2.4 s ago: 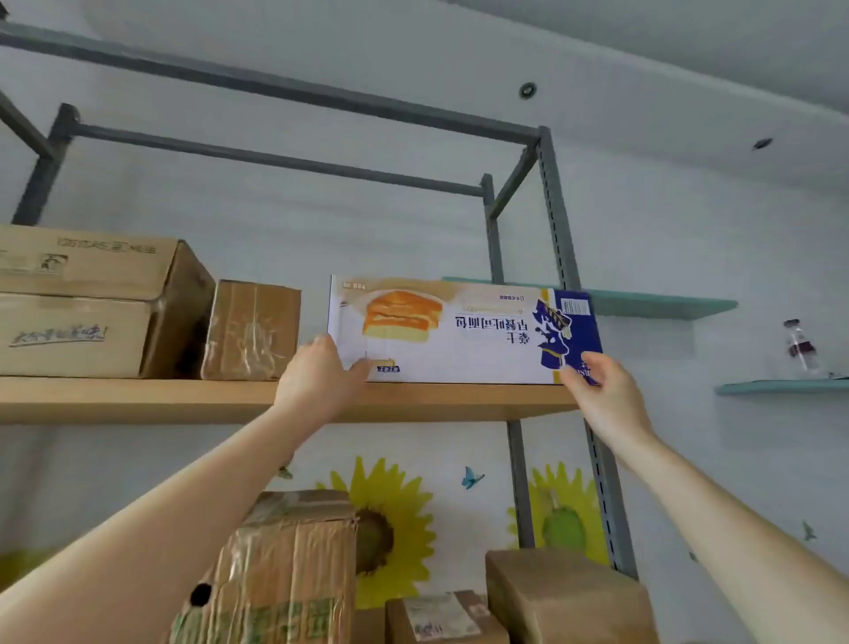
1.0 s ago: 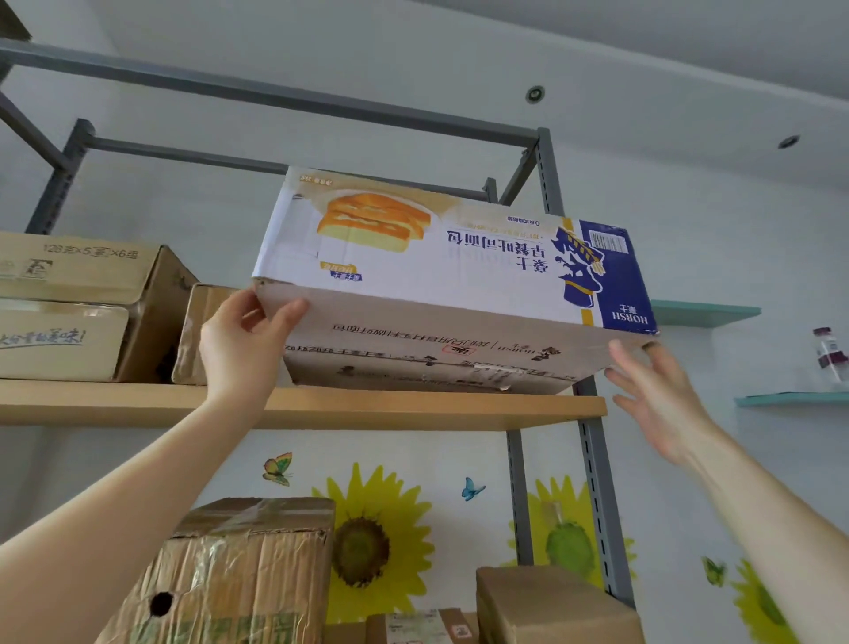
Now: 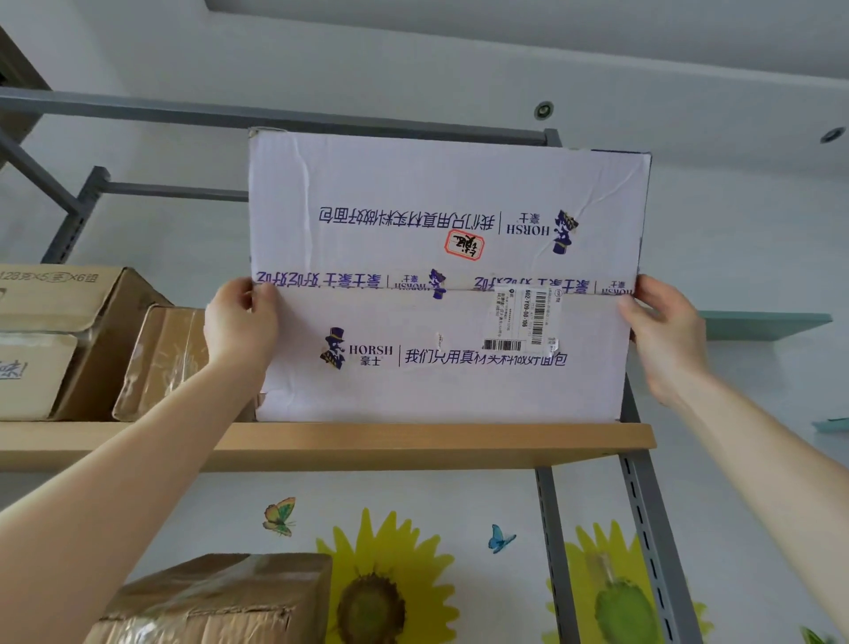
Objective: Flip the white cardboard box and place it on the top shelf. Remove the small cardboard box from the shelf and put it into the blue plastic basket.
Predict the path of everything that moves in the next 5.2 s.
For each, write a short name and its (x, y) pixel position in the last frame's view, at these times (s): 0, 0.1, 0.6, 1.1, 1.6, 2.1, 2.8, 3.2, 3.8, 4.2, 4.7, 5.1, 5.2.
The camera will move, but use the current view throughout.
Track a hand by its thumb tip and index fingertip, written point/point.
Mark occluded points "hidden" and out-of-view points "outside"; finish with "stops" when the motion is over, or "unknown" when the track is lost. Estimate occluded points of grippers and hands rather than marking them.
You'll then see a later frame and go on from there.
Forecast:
white and blue bread carton: (444, 279) (441, 284) (451, 282) (447, 254) (431, 351) (437, 354) (461, 360) (448, 355) stops
small brown box with white 'clap' lettering: (166, 359) (166, 359) (166, 359) (166, 359) (166, 359) (166, 359) (166, 359) (166, 359) (132, 355) outside outside outside outside
left hand: (258, 278)/(264, 280) (260, 290)/(264, 289) (296, 331)/(282, 336) (286, 290)/(272, 326) (279, 300)/(269, 301) (287, 349)/(270, 323) (320, 380)/(291, 381) (241, 358)/(216, 325) (65, 335)/(98, 350) outside unknown
right hand: (620, 297)/(626, 275) (614, 298)/(619, 279) (592, 341)/(592, 363) (621, 324)/(619, 311) (600, 308)/(591, 309) (595, 347)/(595, 326) (613, 370)/(619, 361) (370, 385)/(369, 359) (184, 269)/(190, 334) (91, 328)/(93, 326) unknown

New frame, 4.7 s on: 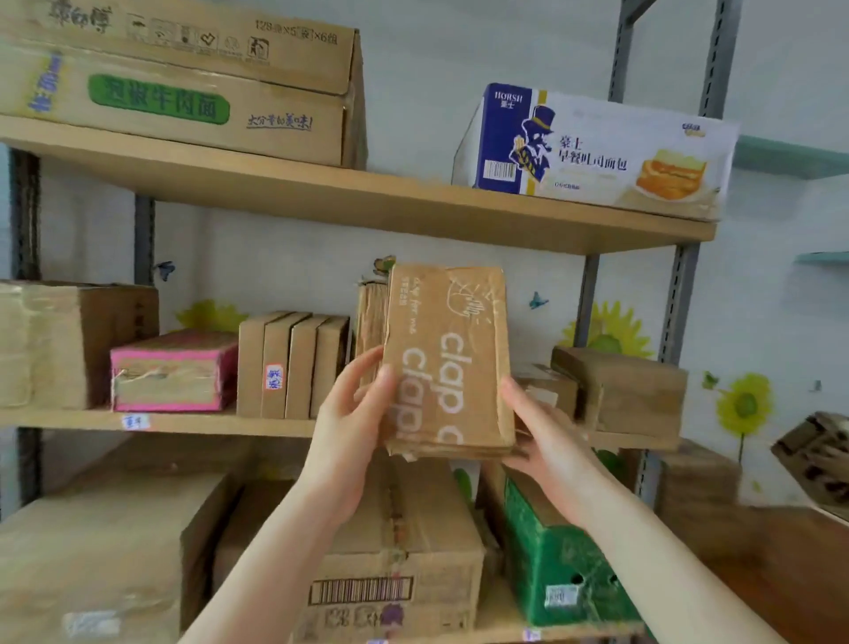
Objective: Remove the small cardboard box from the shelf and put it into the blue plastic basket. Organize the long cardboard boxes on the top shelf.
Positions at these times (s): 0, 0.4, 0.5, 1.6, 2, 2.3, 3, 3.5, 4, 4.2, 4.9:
small brown box with white 'clap' lettering: (448, 361) (456, 416) (453, 425) outside hidden hidden hidden hidden hidden hidden hidden
left hand: (394, 372)/(396, 347) (420, 440)/(427, 445) (418, 445)/(427, 448) outside unknown
right hand: (496, 380)/(472, 384) (502, 475)/(487, 459) (502, 490)/(489, 464) outside unknown

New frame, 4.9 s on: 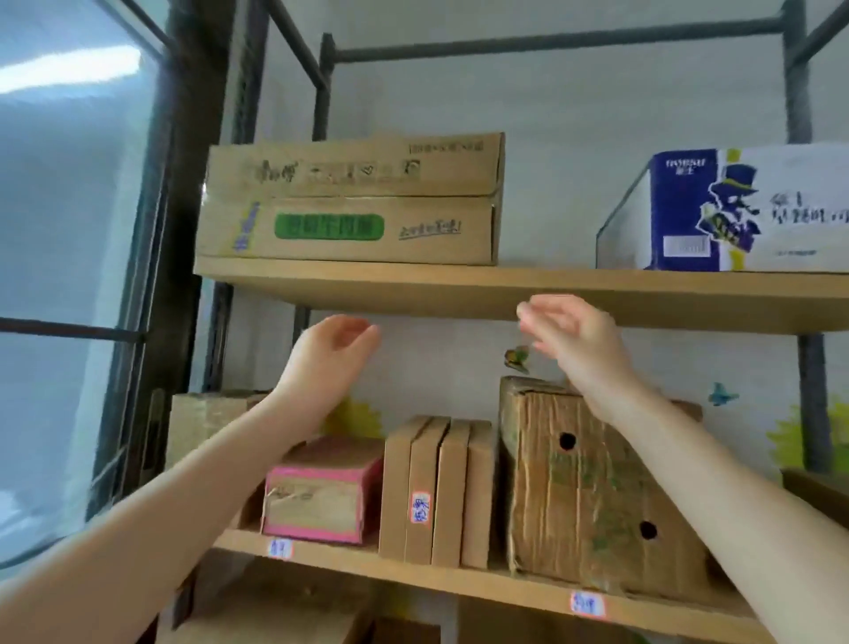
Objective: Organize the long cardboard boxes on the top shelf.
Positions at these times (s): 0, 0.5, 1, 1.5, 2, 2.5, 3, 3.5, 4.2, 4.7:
long brown instant noodle carton: (352, 202) (349, 205) (302, 195) (222, 151) (175, 212) (163, 211) (223, 150) (275, 168) (283, 187) (298, 205)
left hand: (374, 325)/(372, 319) (218, 224)/(188, 217) (213, 204)/(187, 218) (112, 182)/(80, 200) (91, 408)/(28, 367) (78, 410)/(8, 365) (97, 211)/(103, 203) (151, 177)/(173, 186) (170, 215)/(186, 221) (202, 240)/(209, 250)
right hand: (515, 306)/(519, 299) (468, 200)/(489, 205) (449, 169)/(478, 185) (458, 148)/(508, 161) (447, 405)/(510, 385) (450, 422)/(507, 410) (495, 210)/(512, 204) (509, 213)/(532, 210) (502, 221)/(524, 205) (476, 245)/(501, 225)

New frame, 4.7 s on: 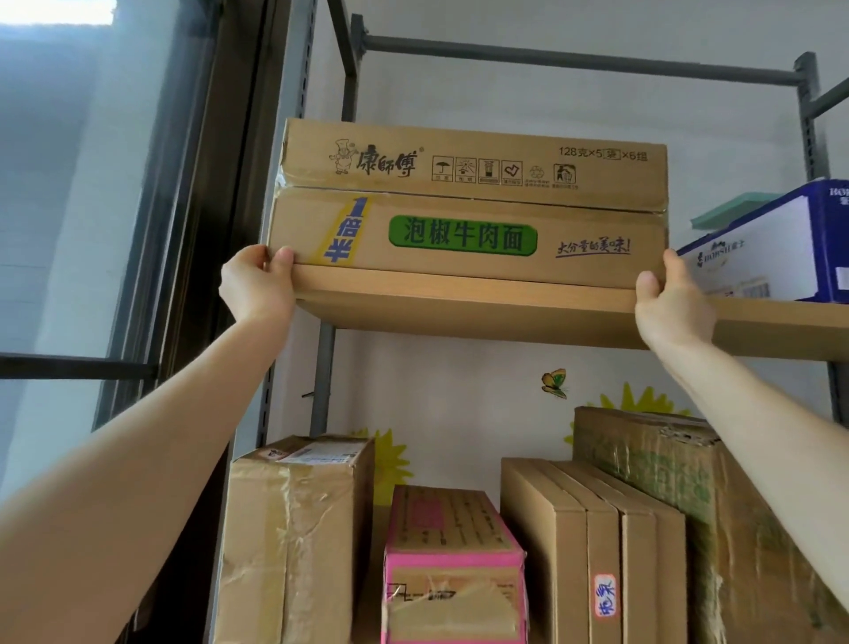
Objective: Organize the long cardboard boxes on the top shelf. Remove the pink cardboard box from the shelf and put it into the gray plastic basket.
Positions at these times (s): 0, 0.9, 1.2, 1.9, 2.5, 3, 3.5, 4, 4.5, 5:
long brown instant noodle carton: (471, 206) (464, 249) stops
taped brown parcel with shipping label: (299, 542) (307, 529) (308, 516) (306, 508) (295, 530) stops
pink cardboard box: (452, 567) (452, 567) (452, 567) (452, 567) (452, 567) (451, 586) (454, 521) (469, 497) (500, 624) hidden
left hand: (281, 244)/(286, 257) (229, 483)/(248, 480) (187, 606)/(210, 565) (254, 452)/(269, 456) (393, 595)/(389, 551) (400, 566)/(397, 588) (378, 562)/(393, 536) (431, 602)/(396, 518) outside unknown
right hand: (651, 270)/(668, 247) (346, 479)/(356, 445) (345, 606)/(350, 530) (340, 454)/(353, 424) (487, 491)/(480, 468) (519, 565)/(510, 551) (557, 598)/(549, 555) (535, 584)/(495, 549) outside/(605, 641) unknown

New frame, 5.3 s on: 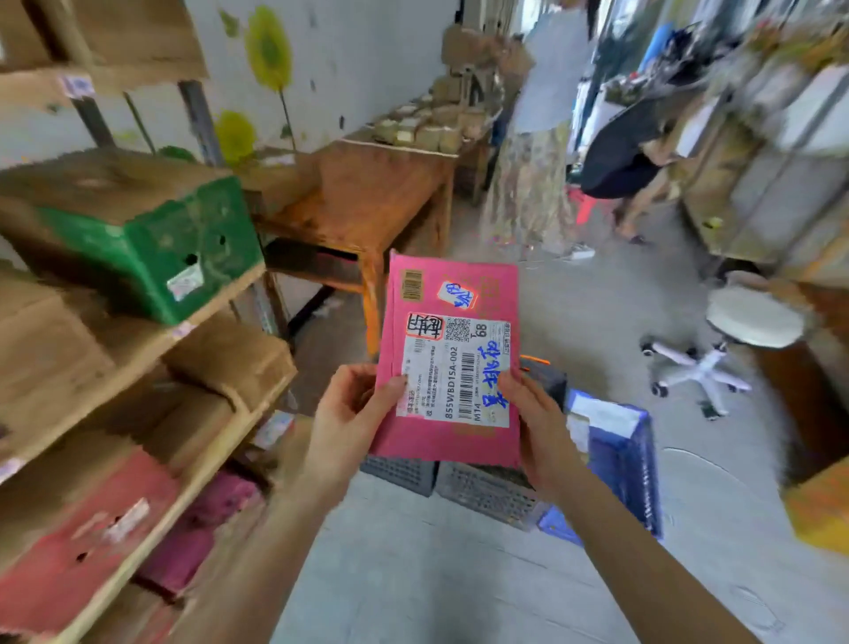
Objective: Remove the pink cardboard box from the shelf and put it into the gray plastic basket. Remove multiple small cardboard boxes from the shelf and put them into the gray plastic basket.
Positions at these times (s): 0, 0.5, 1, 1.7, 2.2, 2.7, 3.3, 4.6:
pink cardboard box: (448, 361) (527, 366) (512, 403) (494, 404) stops
left hand: (406, 381)/(395, 379) (509, 364)/(503, 368) (497, 402)/(495, 408) (485, 405)/(479, 409) (414, 297)/(417, 306) (6, 277)/outside unknown
right hand: (488, 381)/(476, 366) (551, 367)/(542, 375) (519, 408)/(518, 413) (508, 405)/(507, 406) (434, 281)/(439, 295) (95, 223)/(93, 228) unknown

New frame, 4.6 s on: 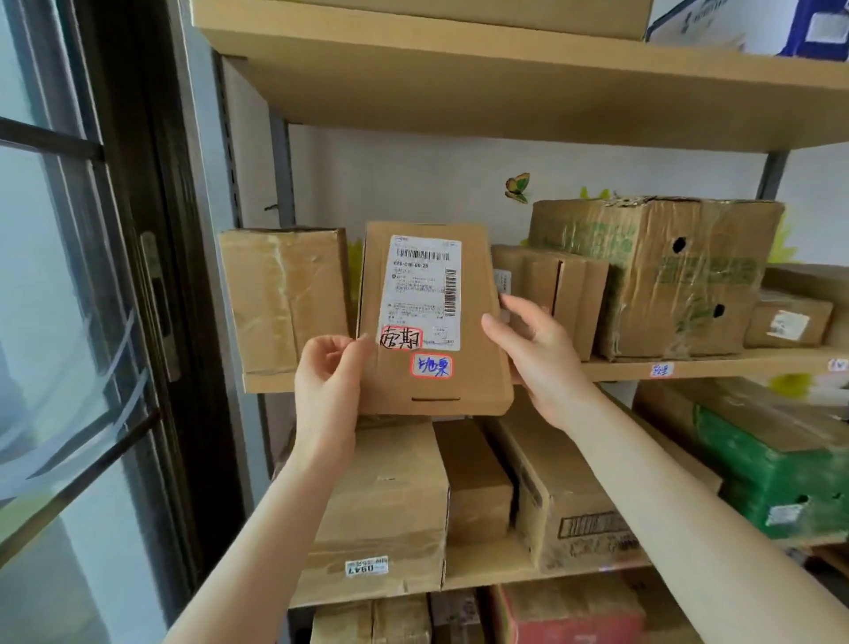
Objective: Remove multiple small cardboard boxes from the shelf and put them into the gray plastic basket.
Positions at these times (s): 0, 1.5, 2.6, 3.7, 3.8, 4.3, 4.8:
flat brown mailer box: (432, 319) outside outside hidden hidden hidden hidden
flat brown mailer box with edge sticker: (508, 276) (508, 276) (508, 276) (508, 276) (508, 276) (508, 276) (502, 293)
left hand: (366, 335)/(356, 350) outside outside (728, 564)/(722, 564) (681, 502)/(658, 495) (530, 292)/(537, 298) (515, 243)/(511, 269)
right hand: (483, 315)/(482, 287) outside outside (810, 533)/(791, 540) (765, 478)/(753, 486) (578, 229)/(554, 238) (537, 267)/(505, 281)

